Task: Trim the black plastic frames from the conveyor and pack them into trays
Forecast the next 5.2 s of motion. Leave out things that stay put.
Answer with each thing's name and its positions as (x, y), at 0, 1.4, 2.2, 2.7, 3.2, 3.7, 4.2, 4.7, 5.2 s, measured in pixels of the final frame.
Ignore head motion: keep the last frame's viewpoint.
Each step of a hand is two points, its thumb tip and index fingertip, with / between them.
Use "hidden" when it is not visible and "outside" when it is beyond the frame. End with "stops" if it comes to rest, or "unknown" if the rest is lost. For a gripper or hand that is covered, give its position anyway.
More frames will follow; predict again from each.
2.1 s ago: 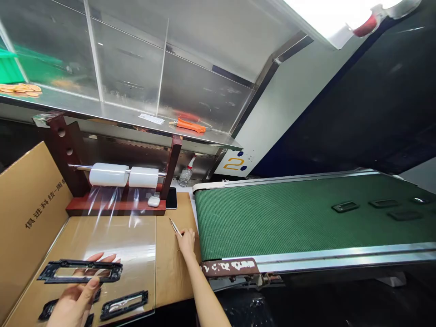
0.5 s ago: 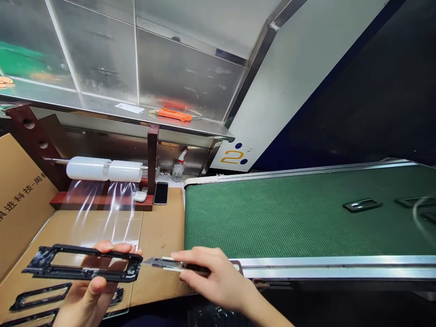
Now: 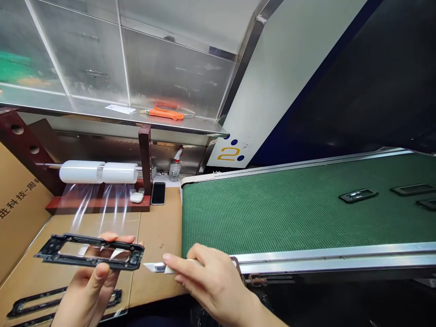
silver utility knife: (165, 268) (161, 269) (161, 239) (165, 243) stops
black plastic frame: (90, 252) (84, 255) (105, 250) (19, 300) outside outside outside outside outside
left hand: (106, 258)/(110, 235) (104, 263)/(107, 238) (102, 246)/(114, 234) (13, 294)/(40, 274) outside outside outside outside outside
right hand: (181, 275)/(164, 257) (174, 271)/(159, 256) (162, 247)/(158, 230) outside/(106, 325) (76, 323)/(65, 325) outside outside outside outside

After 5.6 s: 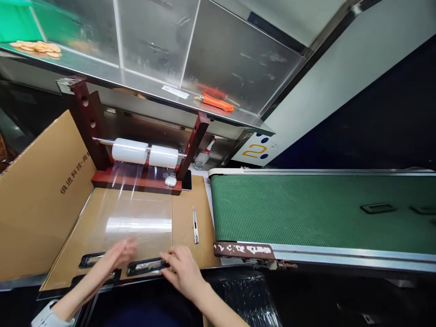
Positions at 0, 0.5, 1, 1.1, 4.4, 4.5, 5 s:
black plastic frame: (162, 257) (150, 249) (148, 249) (147, 249) (151, 248) stops
left hand: (125, 242)/(136, 240) (137, 225)/(145, 231) stops
right hand: (162, 270)/(159, 255) (160, 255)/(159, 242) (158, 254)/(156, 242) (158, 254)/(156, 242) (202, 255)/(199, 234) (202, 255)/(199, 234) (183, 233)/(174, 240)

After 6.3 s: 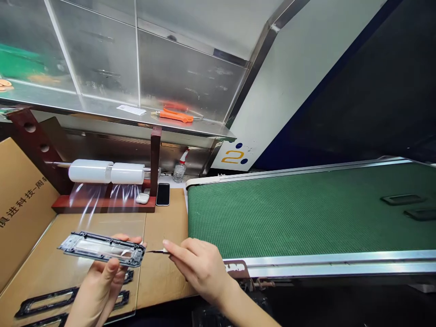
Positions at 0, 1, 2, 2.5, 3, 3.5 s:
silver utility knife: (165, 252) (171, 247) (165, 240) stops
black plastic frame: (102, 249) (130, 227) (87, 308) (49, 309) (65, 277) (62, 276)
left hand: (117, 252)/(122, 235) (140, 241)/(138, 227) (48, 324)/(72, 285) (18, 307)/(35, 282) (35, 248)/(55, 243) (43, 250)/(60, 248)
right hand: (174, 257)/(163, 242) (167, 244)/(171, 229) (110, 325)/(127, 291) (75, 308)/(76, 312) (82, 282)/(81, 265) (77, 280)/(76, 266)

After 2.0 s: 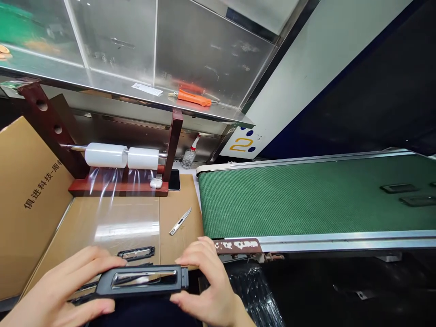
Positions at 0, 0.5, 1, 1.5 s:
black plastic frame: (140, 281) (108, 283) (95, 255) (89, 253)
left hand: (104, 294)/(117, 262) (77, 282)/(92, 261) (60, 229)/(76, 225) (68, 232)/(82, 229)
right hand: (169, 294)/(178, 267) (135, 282)/(129, 284) (112, 258)/(109, 244) (105, 256)/(101, 245)

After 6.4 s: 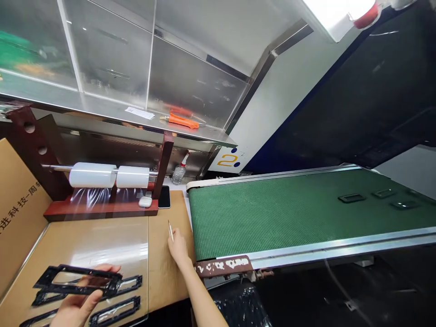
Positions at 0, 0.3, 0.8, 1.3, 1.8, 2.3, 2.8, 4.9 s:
silver utility knife: (171, 233) (173, 234) (161, 262) (169, 263) (194, 269) (203, 262) (205, 259) (173, 256)
black plastic frame: (79, 281) (90, 269) (99, 257) (109, 267) (150, 256) (168, 245) (175, 247) outside
left hand: (101, 283)/(110, 270) (110, 272)/(117, 262) (121, 260)/(125, 245) (137, 272)/(135, 250) (176, 263)/(166, 243) (190, 251)/(180, 235) (203, 251)/(186, 235) outside
right hand: (172, 239)/(171, 234) (178, 245)/(174, 233) (178, 270)/(165, 255) (189, 270)/(174, 257) (214, 276)/(190, 258) (232, 267)/(216, 252) (234, 262)/(218, 248) unknown

